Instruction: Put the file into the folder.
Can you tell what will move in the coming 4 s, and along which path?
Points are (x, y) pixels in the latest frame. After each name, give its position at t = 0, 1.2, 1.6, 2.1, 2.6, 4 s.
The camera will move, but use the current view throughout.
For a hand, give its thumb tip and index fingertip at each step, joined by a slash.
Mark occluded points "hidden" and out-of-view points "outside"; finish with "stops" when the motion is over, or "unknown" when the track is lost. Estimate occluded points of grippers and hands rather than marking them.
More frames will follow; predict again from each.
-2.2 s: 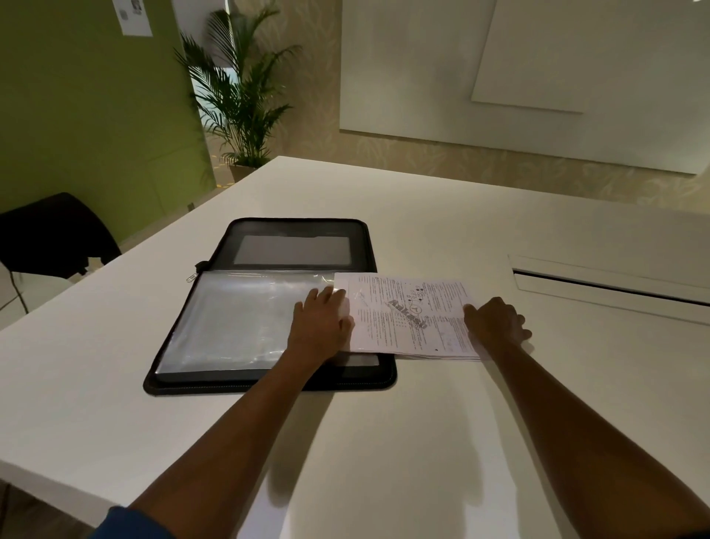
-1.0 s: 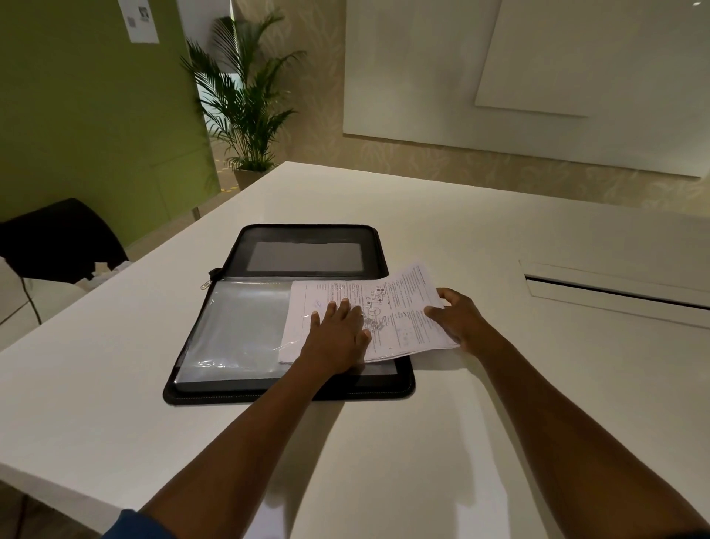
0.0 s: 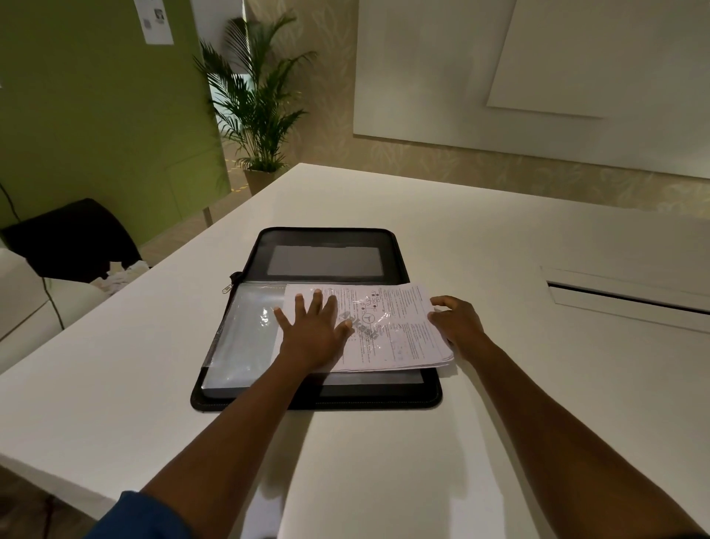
printed paper booklet: (361, 326) (315, 326) stops
left hand: (350, 319)/(332, 294) (350, 321)/(332, 294) (348, 321)/(331, 294) (330, 319)/(314, 293) (272, 312)/(264, 297) (249, 259)/(244, 264)
right hand: (430, 313)/(428, 304) (389, 302)/(386, 317) (397, 313)/(396, 318) (403, 320)/(404, 316) (406, 323)/(409, 312) (374, 338)/(386, 331)

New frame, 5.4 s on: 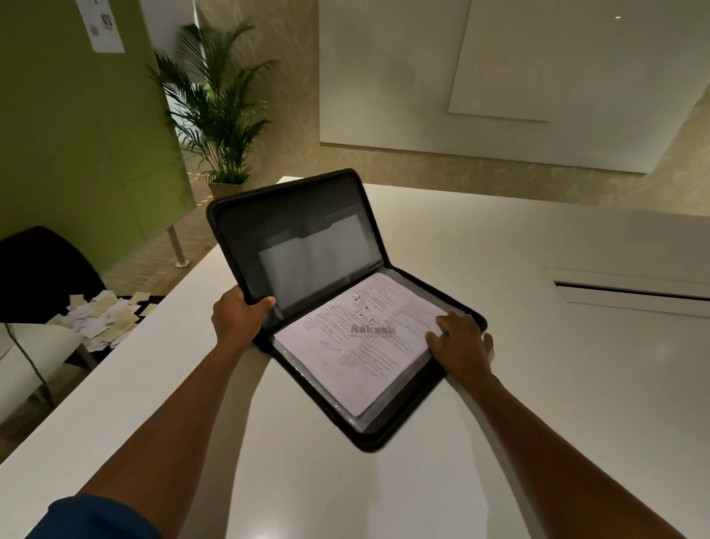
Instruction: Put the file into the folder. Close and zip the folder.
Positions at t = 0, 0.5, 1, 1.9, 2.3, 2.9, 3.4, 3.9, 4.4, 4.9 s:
printed paper booklet: (366, 337) (378, 332) (396, 329) hidden hidden hidden hidden hidden hidden hidden
maroon and black zip folder: (344, 302) (357, 299) (394, 314) (437, 330) (432, 335) (429, 335) (420, 335) (415, 336) (418, 335) (423, 336)
left hand: (272, 298)/(254, 299) (294, 309)/(276, 304) (327, 329)/(328, 327) (412, 388)/(398, 367) (399, 399)/(388, 366) (343, 404)/(341, 382) (331, 400)/(338, 397) (329, 390)/(335, 405) (328, 397)/(332, 403) (324, 393)/(327, 397)
right hand: (432, 333)/(438, 329) (421, 336)/(433, 320) (431, 333)/(435, 327) (492, 345)/(490, 331) (489, 360)/(489, 335) (385, 385)/(386, 356) (331, 410)/(342, 403) (312, 416)/(331, 405) (354, 402)/(353, 410) (413, 404)/(405, 413)

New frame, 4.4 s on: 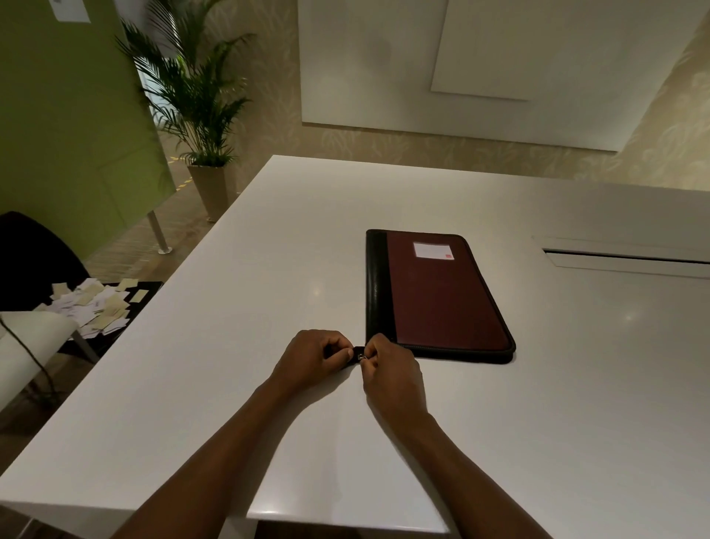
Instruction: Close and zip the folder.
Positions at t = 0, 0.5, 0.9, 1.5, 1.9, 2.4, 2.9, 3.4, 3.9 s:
maroon and black zip folder: (433, 293) (436, 294) (440, 292) (448, 294) (453, 294) (444, 293) stops
left hand: (350, 354)/(354, 360) (346, 351)/(349, 355) (347, 349)/(353, 352) (347, 345)/(357, 351) (409, 309)/(386, 293) (455, 318)/(444, 296) (505, 351)/(489, 310) (504, 341)/(492, 321) (504, 341)/(492, 321)
right hand: (374, 357)/(375, 364) (428, 357)/(422, 365) (478, 360)/(475, 365) (533, 358)/(531, 362) (535, 352)/(526, 355) (529, 338)/(525, 344) (520, 331)/(522, 333) (525, 332)/(530, 338) (521, 346)/(529, 351)

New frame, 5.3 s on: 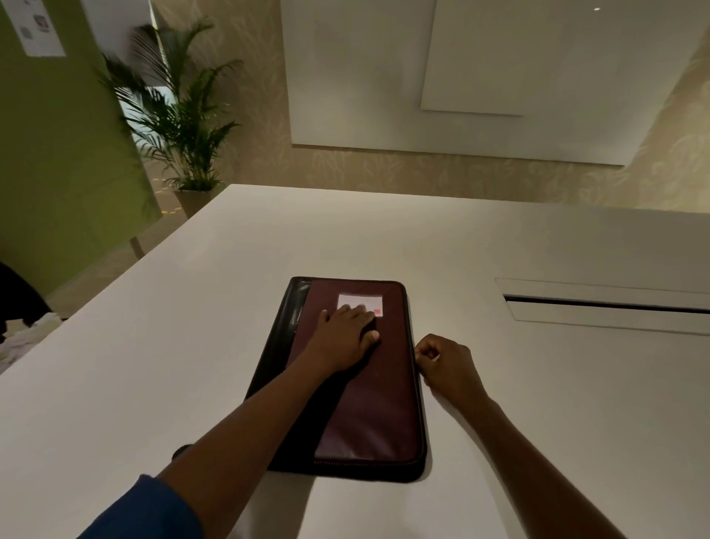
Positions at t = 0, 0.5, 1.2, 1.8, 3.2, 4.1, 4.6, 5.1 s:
left hand: (374, 331)/(371, 311) (376, 292)/(360, 278) (371, 289)/(356, 278) (371, 288)/(360, 274) (327, 298)/(295, 266) (324, 299)/(301, 270) (326, 326)/(313, 298) (329, 364)/(312, 331)
right hand: (421, 358)/(416, 361) (425, 349)/(420, 354) (432, 358)/(427, 359) (425, 307)/(417, 309) (354, 272)/(352, 269) (303, 272)/(300, 272) (343, 317)/(350, 296) (342, 360)/(356, 334)

